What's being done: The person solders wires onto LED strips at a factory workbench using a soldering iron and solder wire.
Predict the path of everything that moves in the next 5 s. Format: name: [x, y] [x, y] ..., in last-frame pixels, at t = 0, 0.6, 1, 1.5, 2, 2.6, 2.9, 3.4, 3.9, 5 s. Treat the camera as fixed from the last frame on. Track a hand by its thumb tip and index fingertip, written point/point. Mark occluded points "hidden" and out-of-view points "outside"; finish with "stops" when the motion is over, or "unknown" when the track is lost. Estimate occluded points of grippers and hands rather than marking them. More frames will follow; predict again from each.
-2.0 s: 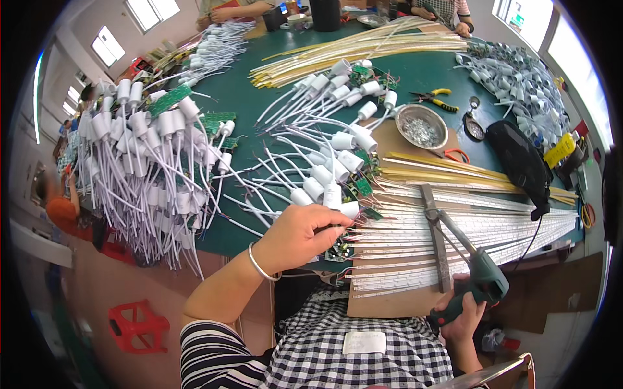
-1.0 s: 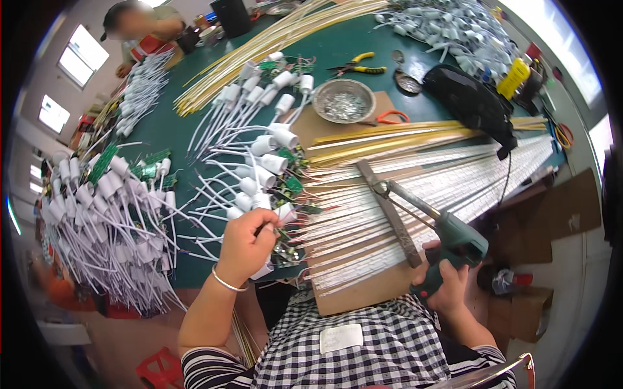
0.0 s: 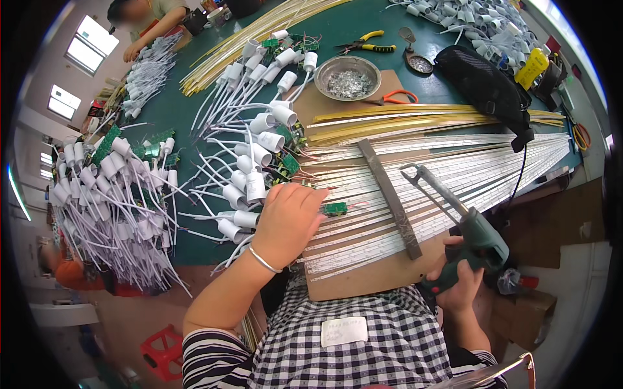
green soldering gun: [471, 226] [452, 243] [425, 266] [411, 268] [404, 265] [401, 261] [398, 262] [432, 245] [484, 232] [514, 226]
small green circuit board: [334, 208] [334, 214] [337, 214] [343, 216] [348, 218] [346, 220] [344, 222] [431, 97] stops
white end cap with cable: hidden hidden [278, 192] [278, 192] [278, 192] [278, 192] [278, 192] [278, 192] [278, 192] [322, 151]
left hand: [320, 225]/[327, 194] [317, 217]/[317, 210] [322, 223]/[325, 214] [320, 221]/[320, 217] [321, 224]/[322, 218] [320, 223]/[320, 219] [318, 224]/[319, 219] [305, 218]/[303, 213] [313, 110]/[328, 101] [384, 103]/[372, 92]
right hand: [462, 262]/[457, 235] [443, 277]/[438, 248] [414, 292]/[412, 268] [397, 293]/[398, 277] [397, 297]/[398, 281] [394, 293]/[397, 278] [394, 294]/[397, 278] [421, 277]/[416, 255] [468, 262]/[465, 238] [499, 254]/[498, 232]

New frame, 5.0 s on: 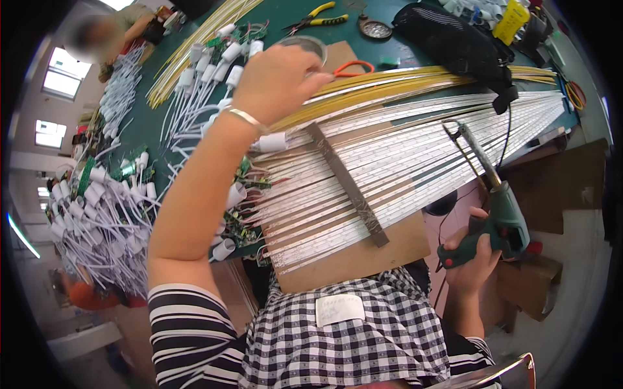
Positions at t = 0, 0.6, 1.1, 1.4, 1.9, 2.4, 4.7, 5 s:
green soldering gun: [501, 201] [501, 209] [504, 208] [503, 209] [501, 202] [481, 221] [363, 276] [361, 276]
white end cap with cable: [272, 143] [286, 160] [335, 77] [364, 35] outside stops
left hand: [329, 80]/[316, 70] [270, 151]/[281, 144] outside [300, 34]/[286, 35] outside/[238, 1] [88, 60]/[94, 35] unknown
right hand: [485, 234]/[484, 208] [485, 239]/[483, 215] [487, 237]/[488, 214] [486, 238]/[488, 217] [483, 233]/[484, 211] [464, 256]/[461, 223] [363, 298]/[355, 285] [361, 299]/[355, 285]

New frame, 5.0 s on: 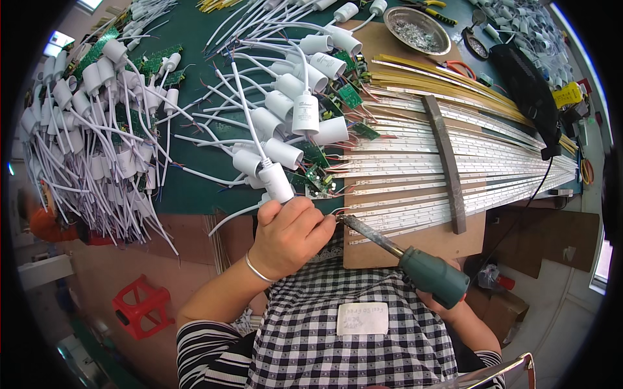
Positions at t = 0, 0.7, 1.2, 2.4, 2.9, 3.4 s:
green soldering gun: [418, 265] [432, 263] [433, 261] [421, 260] [443, 256] [481, 237]
right hand: [412, 289]/[411, 274] [421, 289]/[419, 272] [423, 286]/[420, 272] [415, 283]/[411, 268] [430, 281]/[428, 251] [466, 268]/[461, 238]

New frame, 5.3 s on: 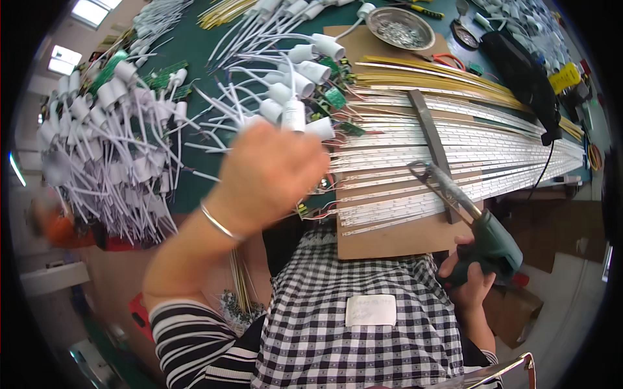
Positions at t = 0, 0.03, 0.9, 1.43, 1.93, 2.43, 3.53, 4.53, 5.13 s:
green soldering gun: [488, 231] [485, 231] [448, 256] [433, 258] [426, 262] [430, 259] [442, 246] [439, 249] [437, 248]
white end cap with cable and driver board: [253, 126] [258, 143] [283, 177] [286, 182] [287, 180] [289, 181] [291, 172] [307, 166] [302, 169]
left hand: [293, 154]/[304, 144] [307, 187]/[318, 176] [317, 221]/[326, 209] [323, 226]/[330, 219] [326, 226]/[329, 219] [325, 225]/[330, 220] [322, 224]/[325, 218] [327, 225]/[334, 221] [331, 223]/[334, 218]
right hand: [477, 261]/[466, 236] [475, 261]/[465, 237] [437, 288]/[435, 257] [426, 283]/[423, 269] [420, 284]/[417, 270] [423, 279]/[419, 266] [434, 276]/[430, 248] [427, 279]/[428, 250] [428, 278]/[427, 250]

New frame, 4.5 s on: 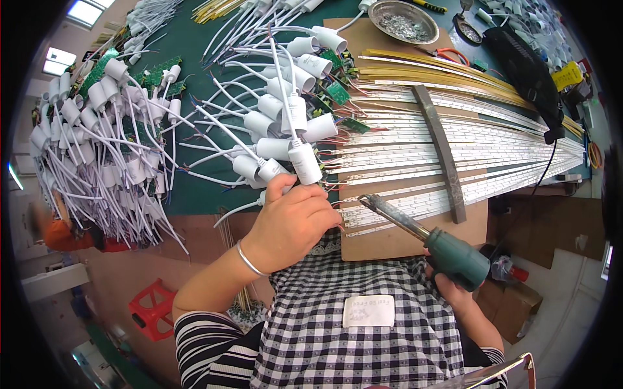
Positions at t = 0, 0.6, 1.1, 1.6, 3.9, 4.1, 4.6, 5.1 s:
green soldering gun: [442, 248] [440, 247] [435, 252] [431, 258] [426, 262] [432, 262] stops
right hand: [430, 279]/[430, 249] [430, 278]/[430, 249] [428, 279]/[425, 260] [426, 281]/[423, 266] [420, 286]/[421, 268] [423, 284]/[423, 268] [423, 286]/[422, 268] [424, 292]/[423, 269]

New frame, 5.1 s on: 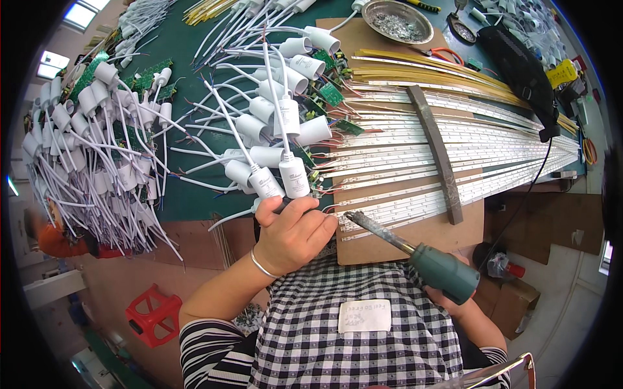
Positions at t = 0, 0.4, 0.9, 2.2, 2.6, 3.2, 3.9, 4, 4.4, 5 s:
green soldering gun: [427, 263] [462, 232] [464, 223] [435, 184] [432, 185] [429, 263] [433, 260] [436, 258] [427, 264] [439, 254]
right hand: [420, 294]/[419, 272] [442, 272]/[435, 244] [453, 264]/[450, 226] [434, 226]/[422, 191] [429, 231]/[418, 195] [423, 282]/[419, 272] [422, 282]/[419, 269] [428, 278]/[422, 268] [420, 288]/[419, 273] [427, 281]/[422, 267]

